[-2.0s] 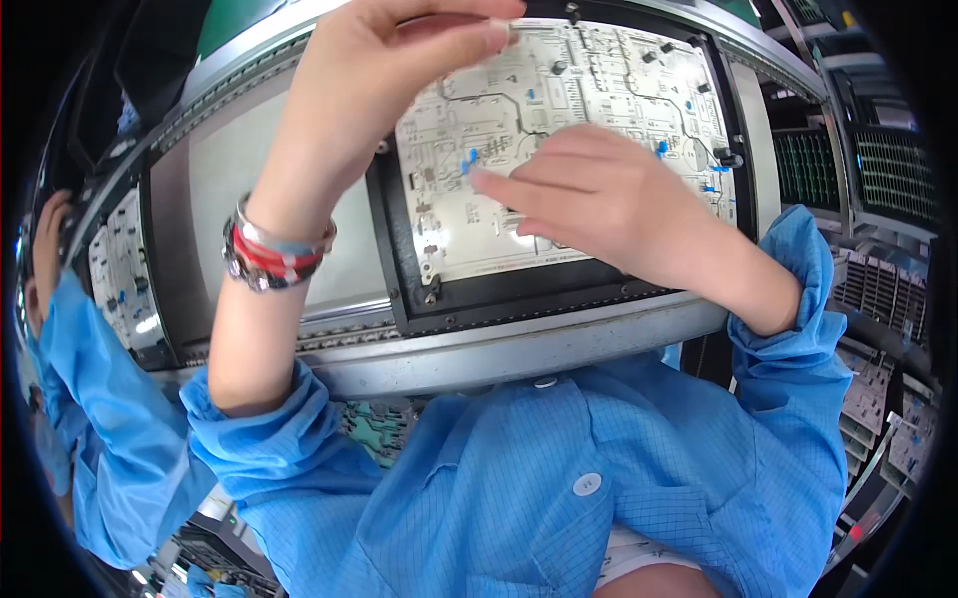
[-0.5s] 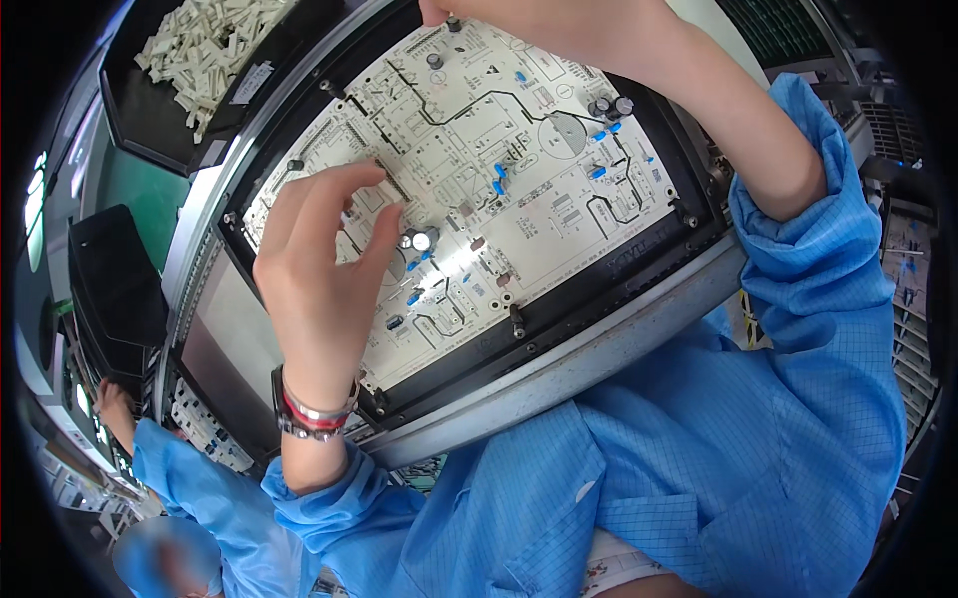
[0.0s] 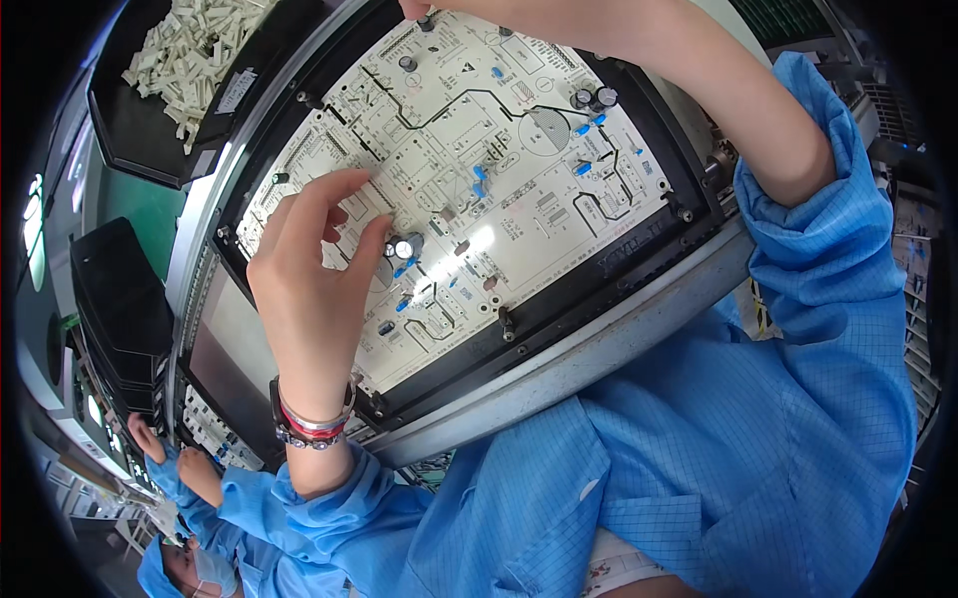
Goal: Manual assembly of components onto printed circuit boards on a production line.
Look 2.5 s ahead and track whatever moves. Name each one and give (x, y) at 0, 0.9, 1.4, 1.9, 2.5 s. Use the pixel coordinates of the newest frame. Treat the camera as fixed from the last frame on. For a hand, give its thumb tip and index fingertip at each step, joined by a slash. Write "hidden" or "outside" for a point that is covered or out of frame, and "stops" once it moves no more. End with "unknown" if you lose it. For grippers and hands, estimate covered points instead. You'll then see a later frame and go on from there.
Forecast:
stack of black carrier trays: hidden hidden (591, 566) (627, 546) (605, 558)
left hand: (377, 226)/(361, 181) (357, 432)/(340, 426) (555, 549)/(556, 564) (616, 537)/(621, 551) (606, 541)/(609, 553)
right hand: outside outside (202, 280)/(192, 267) (252, 410)/(241, 401) (274, 389)/(269, 390)

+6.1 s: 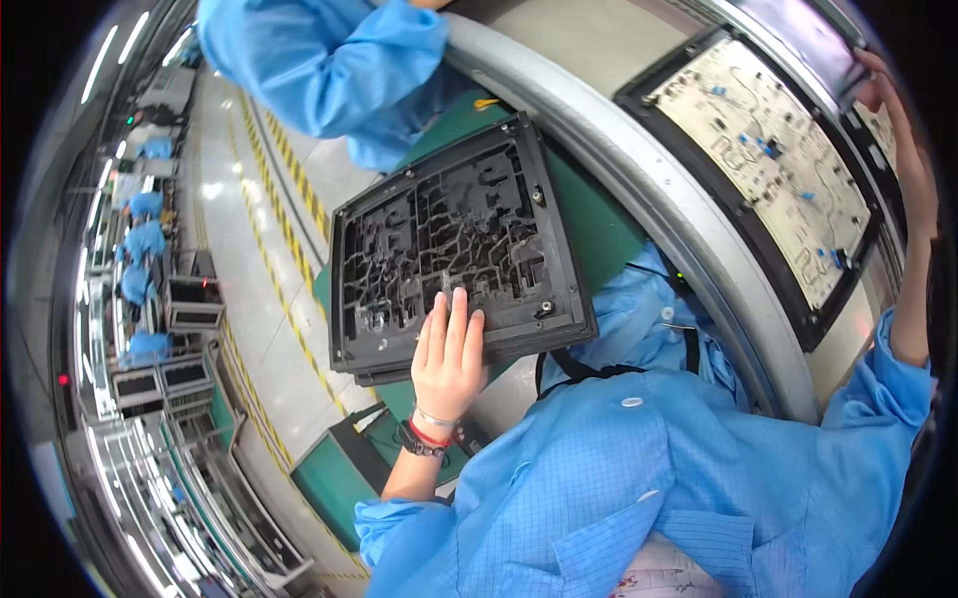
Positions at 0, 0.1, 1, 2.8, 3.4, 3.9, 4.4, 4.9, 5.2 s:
white circuit board in black carrier: (771, 164) (771, 164) (777, 170) (782, 182) stops
stack of black carrier trays: (449, 247) (465, 243) (570, 197) stops
cream plastic connector: hidden hidden hidden hidden (781, 107) (788, 96) (833, 236) (818, 212) (813, 215)
left hand: (468, 334)/(473, 310) (495, 339)/(502, 300) (783, 53)/(793, 24) (855, 92)/(866, 99) (799, 92)/(809, 105) (793, 77)/(801, 87) (845, 224)/(857, 228) (831, 222)/(855, 227) (823, 208)/(853, 221)

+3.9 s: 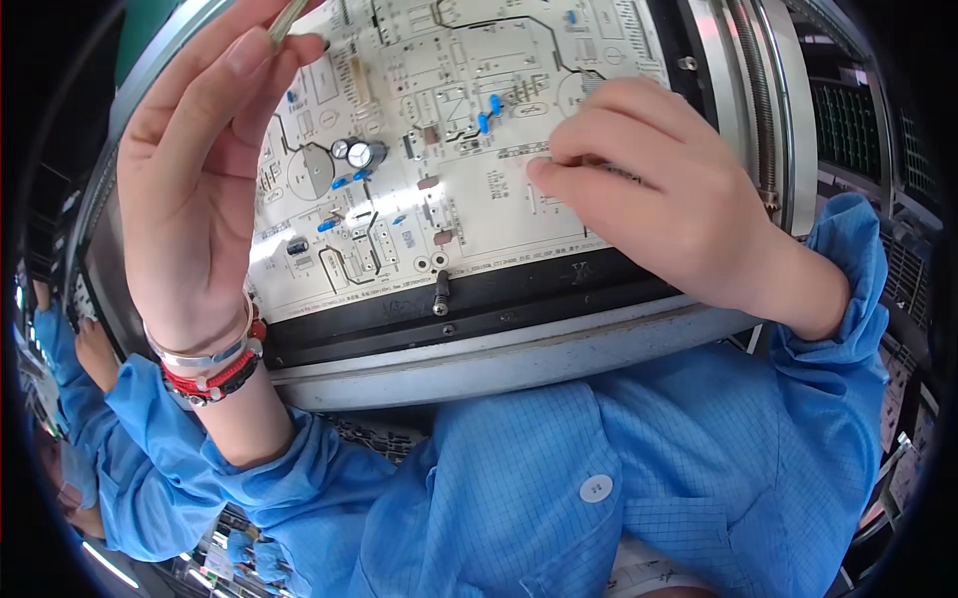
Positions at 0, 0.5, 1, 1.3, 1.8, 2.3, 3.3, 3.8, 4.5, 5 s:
white circuit board in black carrier: (419, 135) (419, 135) (419, 135) (419, 135) (419, 135) (419, 135) (419, 135) (419, 135) (313, 166) (284, 147)
black carrier tray: hidden hidden hidden hidden hidden hidden hidden hidden (443, 439) (778, 507)
cream plastic connector: (287, 19) (571, 37) (516, 39) (515, 47) (515, 47) (515, 47) (515, 47) (515, 47) hidden hidden
left hand: (208, 72)/(256, 13) (572, 48)/(598, 12) (548, 59)/(590, 7) (514, 60)/(577, 1) (486, 56)/outside (491, 55)/(560, 1) (276, 136)/(277, 114) (115, 306)/(108, 296) (333, 461)/(317, 455) unknown
right hand: (574, 200)/(548, 168) outside (782, 11)/(758, 14) outside outside outside (738, 15)/outside (655, 56)/(626, 45) (554, 227)/(597, 164) (788, 413)/(778, 343)

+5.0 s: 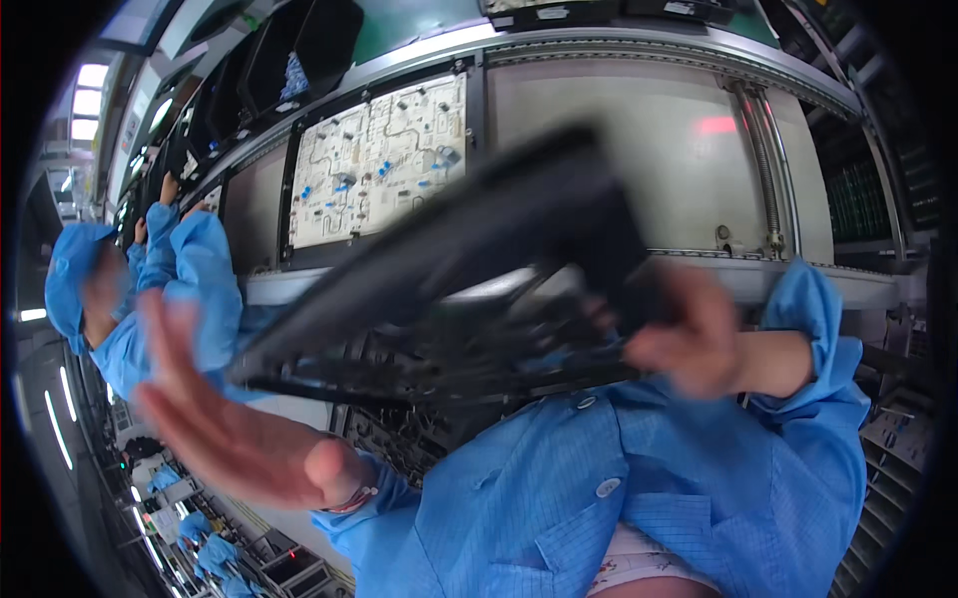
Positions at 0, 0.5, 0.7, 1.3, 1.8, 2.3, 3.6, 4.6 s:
black carrier tray: (472, 284) (700, 182) (701, 174) (686, 190) (716, 180) (708, 181) (586, 189) (592, 149)
white circuit board: hidden hidden hidden hidden hidden hidden (732, 202) (696, 197)
left hand: (316, 449)/(147, 367) (534, 146)/(583, 160) (540, 146)/(576, 144) (517, 147)/(549, 154) (563, 140)/(592, 142) (556, 141)/(574, 147) (567, 163)/(584, 163) (594, 293)/(629, 248)
right hand: (626, 357)/(592, 270) (827, 166)/(806, 180) (810, 157)/(794, 172) (825, 158)/(818, 158) unknown

